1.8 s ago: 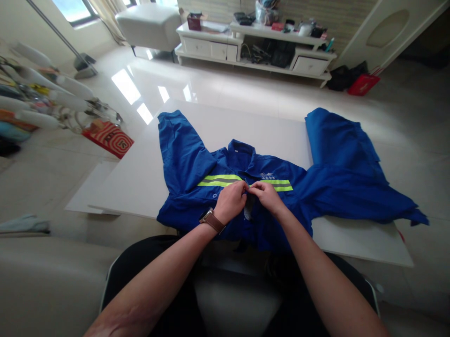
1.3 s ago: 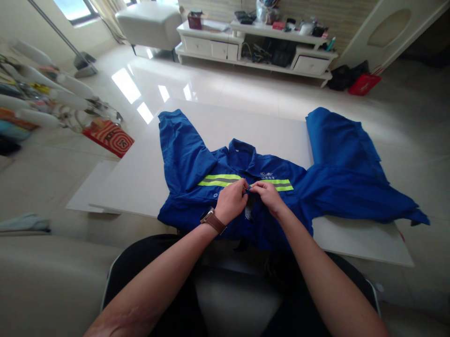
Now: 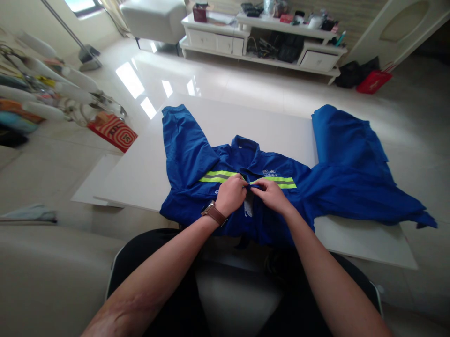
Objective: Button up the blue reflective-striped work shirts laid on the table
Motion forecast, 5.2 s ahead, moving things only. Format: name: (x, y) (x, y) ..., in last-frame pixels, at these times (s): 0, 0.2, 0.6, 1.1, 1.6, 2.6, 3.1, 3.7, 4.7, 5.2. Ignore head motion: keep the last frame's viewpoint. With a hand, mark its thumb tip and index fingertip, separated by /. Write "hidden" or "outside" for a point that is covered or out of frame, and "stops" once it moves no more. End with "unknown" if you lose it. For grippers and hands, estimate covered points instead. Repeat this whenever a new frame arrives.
blue work shirt with reflective stripes: (249, 196) (249, 196) (249, 195) (249, 195) (248, 197) (249, 181) (249, 182) (240, 176) stops
left hand: (243, 188)/(250, 187) (244, 187)/(250, 187) (244, 188)/(250, 187) (244, 191)/(250, 189) (229, 217)/(227, 193) (230, 189)/(230, 171) (233, 205)/(236, 184) unknown
right hand: (250, 188)/(250, 188) (252, 188)/(251, 189) (253, 189)/(251, 188) (258, 184)/(256, 182) (259, 202)/(261, 194) (261, 201)/(261, 180) (272, 185)/(277, 175) (254, 180)/(261, 166) (267, 188)/(273, 169) (265, 203)/(267, 178)

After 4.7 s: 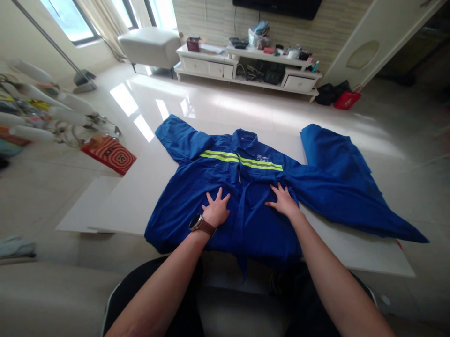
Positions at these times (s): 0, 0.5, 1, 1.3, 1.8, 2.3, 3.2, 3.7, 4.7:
blue work shirt with reflective stripes: (240, 190) (240, 193) (239, 191) (238, 188) (236, 185) (244, 196) (247, 222) (238, 221) (238, 223)
right hand: (266, 204)/(270, 185) (265, 219)/(265, 194) (258, 202)/(258, 183) (258, 195)/(254, 171) (249, 198)/(252, 196) (353, 243)/(348, 246) (376, 326)/(364, 297) (360, 314)/(356, 287) (356, 310)/(352, 284)

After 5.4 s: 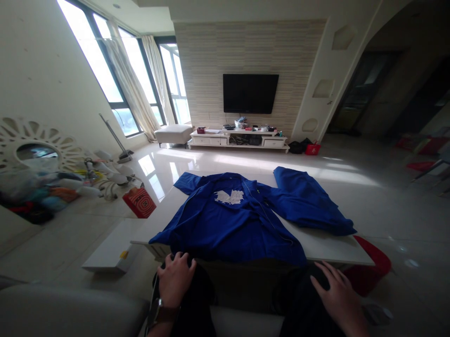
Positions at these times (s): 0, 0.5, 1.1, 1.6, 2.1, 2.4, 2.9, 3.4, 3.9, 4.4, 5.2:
left hand: (192, 260)/(189, 261) (192, 260)/(190, 261) (193, 260)/(190, 261) (192, 260)/(189, 262) (243, 271)/(251, 247) (243, 264)/(247, 251) (244, 269)/(250, 254) (238, 270)/(239, 245) (240, 273)/(242, 245) stops

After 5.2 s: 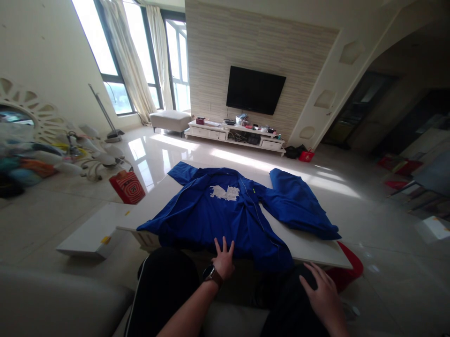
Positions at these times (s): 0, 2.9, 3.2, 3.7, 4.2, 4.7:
blue work shirt with reflective stripes: (223, 214) (224, 208) (219, 205) (226, 201) stops
left hand: (231, 269)/(234, 241) (246, 250)/(252, 251) (217, 210)/(217, 212) unknown
right hand: (302, 275)/(304, 265) (221, 186)/(222, 180) (252, 208)/(256, 207) (260, 221)/(261, 216) (283, 203)/(286, 204) (263, 222)/(267, 216)

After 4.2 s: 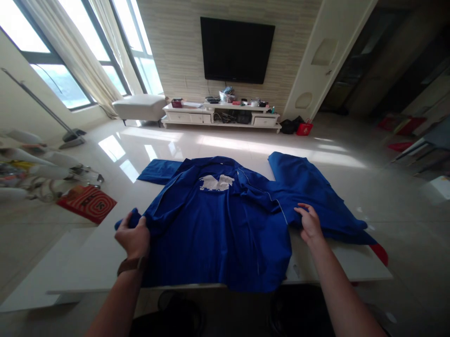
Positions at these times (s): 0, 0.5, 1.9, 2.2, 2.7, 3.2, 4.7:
blue work shirt with reflective stripes: (217, 217) (217, 219) (216, 217) (214, 219) (211, 215) (214, 212) (213, 209)
left hand: (143, 215)/(134, 212) (200, 258)/(206, 254) unknown
right hand: (295, 208)/(299, 205) (270, 236)/(274, 223) (312, 208)/(313, 207) (253, 232)/(247, 220) (241, 255)/(232, 250) (245, 249)/(238, 244) (231, 225)/(236, 225)

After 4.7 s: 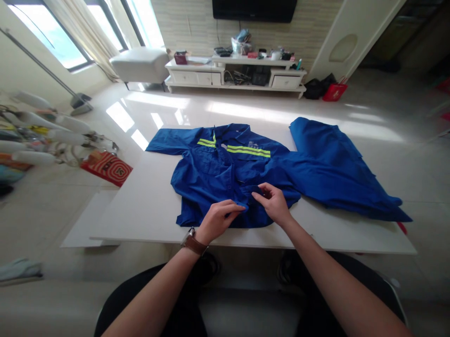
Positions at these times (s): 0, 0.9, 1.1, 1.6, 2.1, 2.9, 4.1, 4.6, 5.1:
left hand: (240, 209)/(247, 208) (244, 213)/(243, 213) (243, 213)/(243, 215) (243, 216)/(242, 218) (242, 215)/(242, 213) (244, 216)/(242, 216) (245, 211)/(238, 216) (236, 219)/(229, 210) (202, 234)/(201, 231)
right hand: (251, 193)/(255, 193) (246, 207)/(244, 210) (249, 202)/(246, 211) (244, 214)/(244, 214) (244, 212)/(243, 213) (247, 203)/(249, 206) (246, 205)/(248, 208) (243, 214)/(245, 210) (274, 212)/(263, 207)

